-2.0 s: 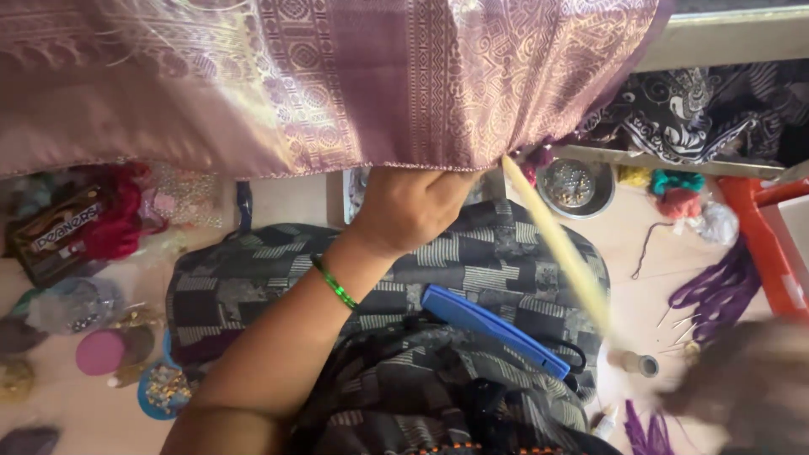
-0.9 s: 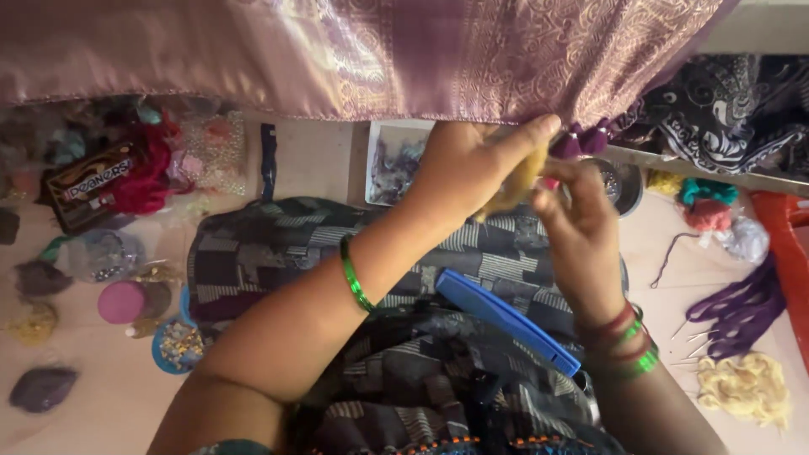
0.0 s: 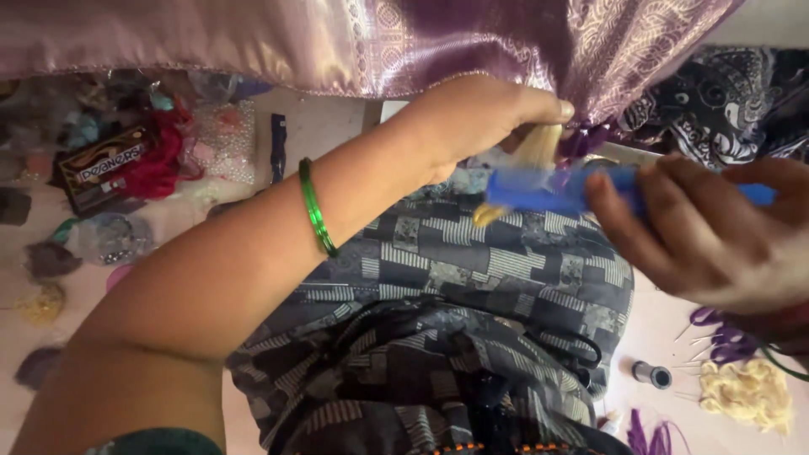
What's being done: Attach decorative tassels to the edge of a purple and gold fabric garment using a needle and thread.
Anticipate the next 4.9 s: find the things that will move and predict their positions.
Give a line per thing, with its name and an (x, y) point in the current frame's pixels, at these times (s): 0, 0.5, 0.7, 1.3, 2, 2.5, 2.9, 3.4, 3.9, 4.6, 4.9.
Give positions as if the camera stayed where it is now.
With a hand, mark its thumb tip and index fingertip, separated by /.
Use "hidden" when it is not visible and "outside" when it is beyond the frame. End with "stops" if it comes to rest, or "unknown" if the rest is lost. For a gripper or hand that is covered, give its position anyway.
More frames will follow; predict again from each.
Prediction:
yellow thread bundle: (531, 158) (533, 141) (534, 169) (540, 145) (566, 129) (552, 141) (548, 145) (543, 150) (558, 122) (554, 136) (552, 141)
blue plastic comb: (619, 192) (639, 164) (629, 206) (554, 279) (492, 293) stops
left hand: (560, 109)/(554, 137) (561, 107)/(555, 137) (565, 113)/(553, 142) (561, 117)/(547, 160) (559, 150)/(557, 140) (548, 152)/(543, 144) (569, 136)/(566, 148) (537, 168)/(526, 156) (561, 135)/(562, 131) (558, 132)/(555, 151) (549, 148)/(551, 139)
right hand: (619, 202)/(611, 166) (624, 202)/(620, 180) (619, 208)/(602, 182) (528, 306)/(508, 268) (571, 134)/(562, 134) (583, 118)/(569, 120) (551, 160)/(535, 169) (580, 115)/(565, 119) (569, 139)/(550, 129) (552, 150)/(538, 142) (594, 105)/(573, 110)

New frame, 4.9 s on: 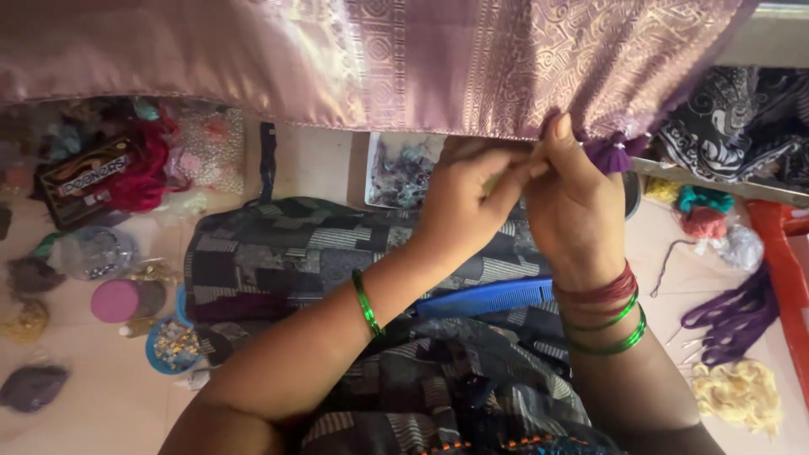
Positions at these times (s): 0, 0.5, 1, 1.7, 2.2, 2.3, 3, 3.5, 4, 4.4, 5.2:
yellow thread bundle: (536, 155) (514, 192) (495, 225) (487, 159) (490, 158) (491, 158) hidden hidden hidden (526, 158) hidden
thin silver thread strand: hidden hidden hidden outside outside (407, 22) (522, 186) (472, 192) (497, 189) (528, 184) (520, 203)
left hand: (533, 163)/(535, 152) (555, 154)/(545, 184) (541, 148)/(541, 164) (522, 144)/(519, 155) (522, 161)/(521, 148) (525, 157)/(510, 170) (533, 143)/(537, 162) (511, 131)/(517, 144) (519, 130)/(521, 150) (527, 133)/(537, 154) (519, 127)/(531, 145)
right hand: (575, 120)/(555, 124) (549, 173)/(524, 179) (598, 173)/(599, 166) outside outside (430, 10)/(418, 17) (548, 192)/(545, 178) (804, 190)/(785, 196) unknown

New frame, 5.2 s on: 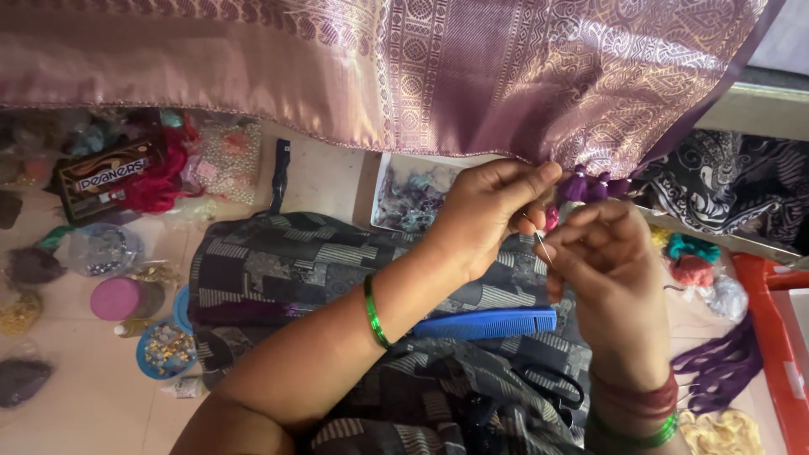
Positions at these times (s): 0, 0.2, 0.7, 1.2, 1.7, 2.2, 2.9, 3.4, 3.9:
thin silver thread strand: (541, 243) (541, 237) (563, 218) (551, 152) (530, 125) (505, 92) (542, 193) stops
left hand: (546, 172)/(555, 190) (551, 170)/(551, 194) (553, 182)/(544, 199) (538, 191)/(523, 205) (516, 171)/(522, 159) (525, 174)/(527, 162) (526, 183)/(532, 176) (517, 175)/(521, 165) (522, 188)/(528, 178)
right hand: (554, 247)/(578, 220) (559, 254)/(574, 227) (577, 241)/(575, 233) (598, 164)/(581, 160) (517, 142)/(506, 128) (536, 137)/(540, 120) (581, 221)/(563, 209) (537, 137)/(523, 130) (560, 190)/(565, 175)

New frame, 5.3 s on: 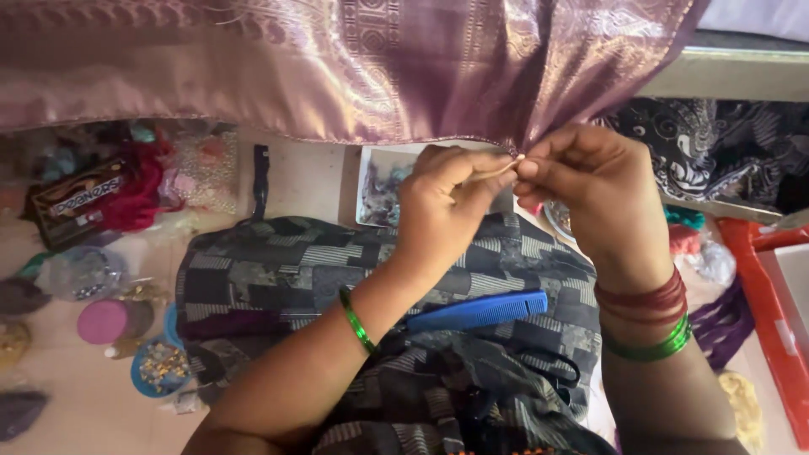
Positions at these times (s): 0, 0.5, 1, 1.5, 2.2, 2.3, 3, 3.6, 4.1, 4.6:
yellow thread bundle: (496, 171) (515, 157) (516, 158) (524, 163) (483, 190) (480, 185) (500, 176) (517, 168) (505, 220) (516, 195)
thin silver thread strand: (516, 162) (517, 159) (515, 162) (527, 169) (524, 164) (525, 159) (538, 175) (529, 164) (553, 169) (545, 174)
left hand: (504, 171)/(501, 157) (500, 163)/(499, 171) (508, 168)/(500, 170) (526, 185)/(520, 181) (523, 183)/(522, 169) (526, 180)/(519, 168) (523, 179)/(523, 176) (525, 210)/(523, 192) (521, 174)/(544, 135) (515, 194)/(514, 163)
right hand: (529, 161)/(528, 158) (528, 164)/(523, 161) (526, 166)/(523, 164) (536, 161)/(540, 165) (550, 162)/(545, 157) (547, 157)/(544, 148) (544, 175)/(543, 156) (542, 186)/(545, 180) (570, 178)/(572, 179) (571, 179)/(574, 181)

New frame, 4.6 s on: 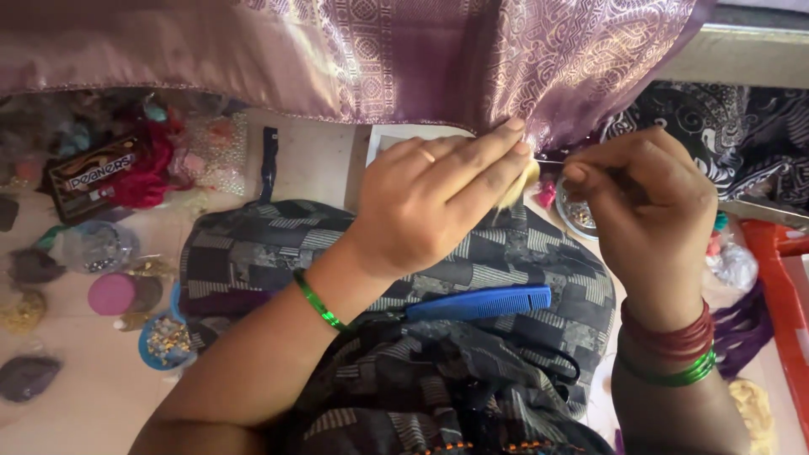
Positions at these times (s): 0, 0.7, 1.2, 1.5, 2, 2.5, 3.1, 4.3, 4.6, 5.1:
yellow thread bundle: (520, 182) (500, 160) (492, 174) (485, 173) (485, 170) (485, 166) (488, 164) (508, 137) (492, 138) (513, 118)
black-handled scissors: (532, 353) (532, 353) (532, 353) (532, 353) (532, 353) (532, 353) (532, 353) hidden hidden (628, 313)
thin silver thread strand: (551, 162) (514, 155) (533, 158) (543, 156) (512, 126) (535, 142) (541, 151) hidden hidden (509, 122)
left hand: (519, 182)/(517, 148) (486, 136)/(478, 138) (533, 156)/(525, 159) (531, 168)/(534, 155) (512, 160)/(506, 155) (525, 162)/(511, 161) (535, 168)/(536, 161) (509, 165)/(507, 162) (506, 151)/(497, 148) (506, 136)/(492, 146)
right hand: (579, 168)/(581, 169) (563, 172)/(530, 159) (548, 178)/(550, 173) (561, 141)/(571, 140) (538, 145)/(520, 136) (548, 159)/(551, 155) (549, 167)/(560, 155) (523, 343)/(515, 322) (589, 422)/(562, 377) (644, 380)/(651, 371)

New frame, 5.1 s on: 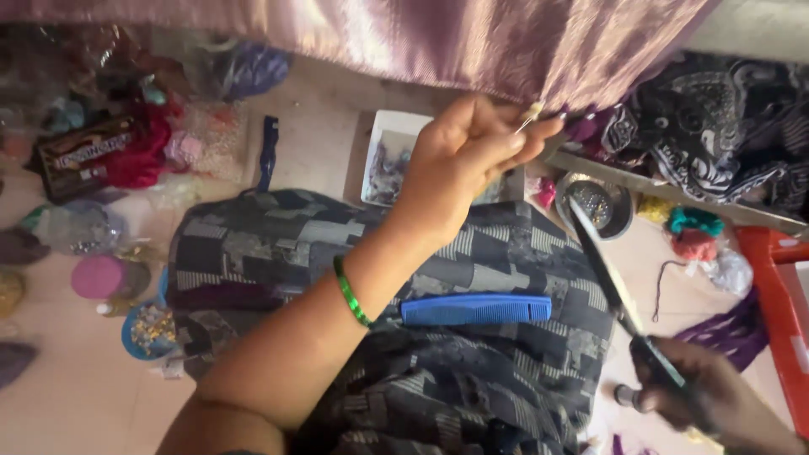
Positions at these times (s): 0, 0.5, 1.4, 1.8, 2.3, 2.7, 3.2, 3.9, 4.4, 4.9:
yellow thread bundle: (526, 121) (526, 124) (488, 166) (488, 132) (506, 144) (503, 148) (454, 182) (499, 214) (477, 180) (542, 199)
black-handled scissors: (629, 322) (617, 248) (642, 181) (674, 199) (657, 179) (617, 163) (651, 234) (550, 283) stops
left hand: (518, 139)/(504, 148) (496, 145)/(488, 156) (500, 139)/(516, 139) (505, 142)/(487, 108) (512, 140)/(521, 143) (506, 147)/(517, 151) (466, 149)/(474, 147) (510, 170)/(530, 176) (452, 175)/(439, 149) (496, 228)/(490, 222)
right hand: (643, 390)/(651, 382) (642, 324)/(652, 313) (674, 266)/(694, 221) (703, 288)/(714, 234) (674, 269)/(698, 219) (646, 247)/(688, 206) (641, 286)/(653, 265) (459, 263)/(456, 231) (531, 184)/(530, 180) (665, 171)/(657, 167)

